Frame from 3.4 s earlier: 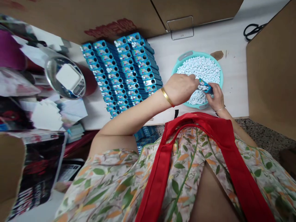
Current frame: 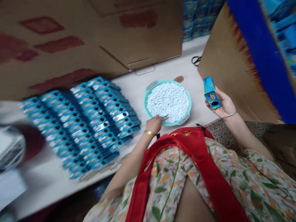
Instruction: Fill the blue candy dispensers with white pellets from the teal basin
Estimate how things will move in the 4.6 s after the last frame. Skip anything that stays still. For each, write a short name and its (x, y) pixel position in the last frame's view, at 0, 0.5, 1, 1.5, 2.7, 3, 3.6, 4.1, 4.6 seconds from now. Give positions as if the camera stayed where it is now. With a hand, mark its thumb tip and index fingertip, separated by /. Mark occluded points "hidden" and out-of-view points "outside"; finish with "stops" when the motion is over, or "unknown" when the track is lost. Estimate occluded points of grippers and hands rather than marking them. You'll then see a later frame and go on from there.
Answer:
metal scoop: (164, 118) (171, 113) (173, 109) (169, 108) (171, 102) (171, 105) (174, 105) (166, 106) (173, 106)
blue candy dispenser: (211, 93) (196, 124) (195, 118) (186, 104) (192, 100) (190, 101) (180, 104) (191, 99) (191, 100)
left hand: (161, 121)/(162, 121) (171, 114)/(171, 112) (173, 111)/(173, 107) (164, 113)/(165, 108) (171, 107)/(173, 103) (165, 109)/(165, 105) (167, 106)/(168, 107) (163, 110)/(165, 108) (165, 110)/(167, 106)
right hand: (214, 87)/(210, 86) (201, 135)/(193, 123) (198, 114)/(199, 114) (185, 109)/(186, 102) (190, 105)/(194, 99) (188, 105)/(191, 100) (178, 108)/(179, 102) (188, 105)/(192, 98) (189, 105)/(192, 99)

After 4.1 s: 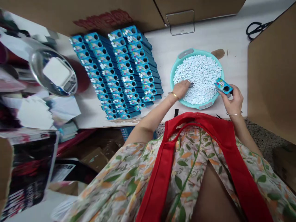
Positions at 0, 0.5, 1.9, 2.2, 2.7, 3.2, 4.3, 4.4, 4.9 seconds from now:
metal scoop: (191, 84) (199, 87) (198, 88) (197, 90) (201, 90) (200, 89) (163, 96) (160, 96) (192, 93)
blue candy dispenser: (224, 87) (223, 88) (226, 89) (221, 89) (205, 90) (198, 95) (155, 103) stops
left hand: (187, 88)/(189, 86) (191, 90)/(193, 85) (196, 92)/(199, 88) (188, 93)/(190, 88) (194, 89)/(196, 90) (193, 100)/(192, 90) unknown
right hand: (219, 93)/(225, 86) (219, 93)/(224, 87) (222, 94)/(228, 88) (216, 94)/(222, 87) (204, 94)/(205, 87) (195, 100)/(198, 93) outside outside outside

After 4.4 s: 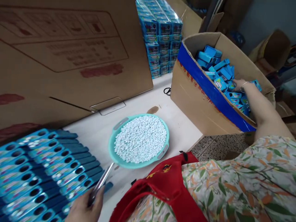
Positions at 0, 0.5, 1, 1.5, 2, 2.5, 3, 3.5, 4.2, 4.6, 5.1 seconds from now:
metal scoop: (102, 183) (147, 148) (137, 159) (151, 142) (149, 143) (149, 140) (144, 140) (147, 142) (147, 143) (131, 148) (148, 142)
blue candy dispenser: hidden (239, 79) (182, 120) (175, 132) (167, 130) (161, 133) (165, 132) (170, 128) (162, 134) (166, 133) (171, 129)
left hand: (101, 194)/(100, 192) (144, 153)/(143, 151) (131, 166)/(133, 164) (153, 146)/(153, 142) (141, 151)/(143, 147) (145, 142)/(142, 144) (130, 149)/(135, 145) (148, 144)/(149, 140) (139, 148)/(143, 145) (126, 154)/(129, 151) (149, 144)/(149, 140)
right hand: (232, 86)/(234, 83) (237, 87)/(236, 74) (182, 113)/(180, 115) (179, 128)/(178, 129) (172, 126)/(170, 128) (166, 128)/(165, 130) (169, 127)/(167, 130) (172, 125)/(174, 125) (166, 129)/(165, 131) (165, 130)/(169, 128) (175, 124)/(173, 126)

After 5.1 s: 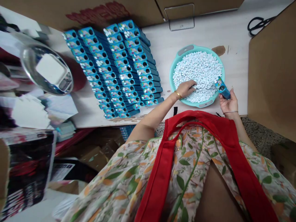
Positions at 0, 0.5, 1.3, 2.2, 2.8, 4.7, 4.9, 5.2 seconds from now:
metal scoop: (195, 86) (200, 87) (186, 83) (200, 88) (200, 80) (187, 90) (182, 91) (192, 91)
blue candy dispenser: (222, 89) (221, 89) (218, 88) (213, 88) (203, 88) hidden hidden hidden
blue candy dispenser: hidden hidden hidden hidden hidden hidden outside (230, 94)
left hand: (195, 89)/(196, 85) (193, 89)/(195, 86) (182, 84)/(183, 84) (192, 89)/(195, 87) (195, 91)/(197, 77) (185, 93)/(184, 90) (177, 96)/(178, 93) (189, 95)/(190, 94)

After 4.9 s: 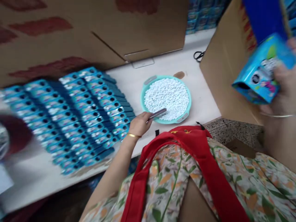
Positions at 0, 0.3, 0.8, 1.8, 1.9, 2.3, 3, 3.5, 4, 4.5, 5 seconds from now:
metal scoop: (156, 114) (167, 111) (173, 106) (170, 108) (172, 106) (169, 107) (170, 100) (167, 105) (172, 105) (169, 105) (169, 106)
blue candy dispenser: (264, 69) (197, 104) (195, 103) (185, 106) (184, 106) (182, 105) (194, 99) (184, 101) (180, 103) (190, 100) (187, 101)
left hand: (152, 120)/(153, 117) (165, 115)/(166, 114) (173, 108)/(173, 105) (163, 109)/(165, 108) (163, 108)/(165, 108) (162, 110)/(166, 110) (169, 104)/(170, 100) (159, 111)/(161, 106) (164, 108)/(167, 108) (167, 108)/(168, 105) (162, 111)/(163, 107)
right hand: (246, 70)/(246, 63) (200, 99)/(200, 101) (196, 108)/(198, 103) (184, 111)/(188, 104) (184, 111)/(188, 104) (183, 111)/(187, 104) (190, 108)/(195, 98) (187, 107)/(188, 101) (183, 109)/(183, 103) (190, 106)/(193, 99) (190, 107)/(190, 100)

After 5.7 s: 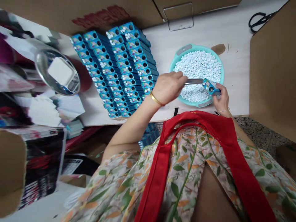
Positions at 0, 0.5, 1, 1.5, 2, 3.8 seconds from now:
metal scoop: (193, 81) (198, 86) (199, 87) (201, 80) (177, 96) (185, 89)
blue candy dispenser: (211, 88) (224, 86) (211, 86) (207, 89) (180, 102) hidden
left hand: (181, 84)/(184, 83) (197, 89)/(199, 85) (190, 89)/(192, 87) (195, 89)/(192, 78) (177, 108)/(173, 101) (181, 91)/(181, 90)
right hand: (214, 95)/(215, 86) (223, 94)/(229, 84) (214, 95)/(215, 85) (205, 93)/(208, 87) (186, 110)/(186, 97) unknown

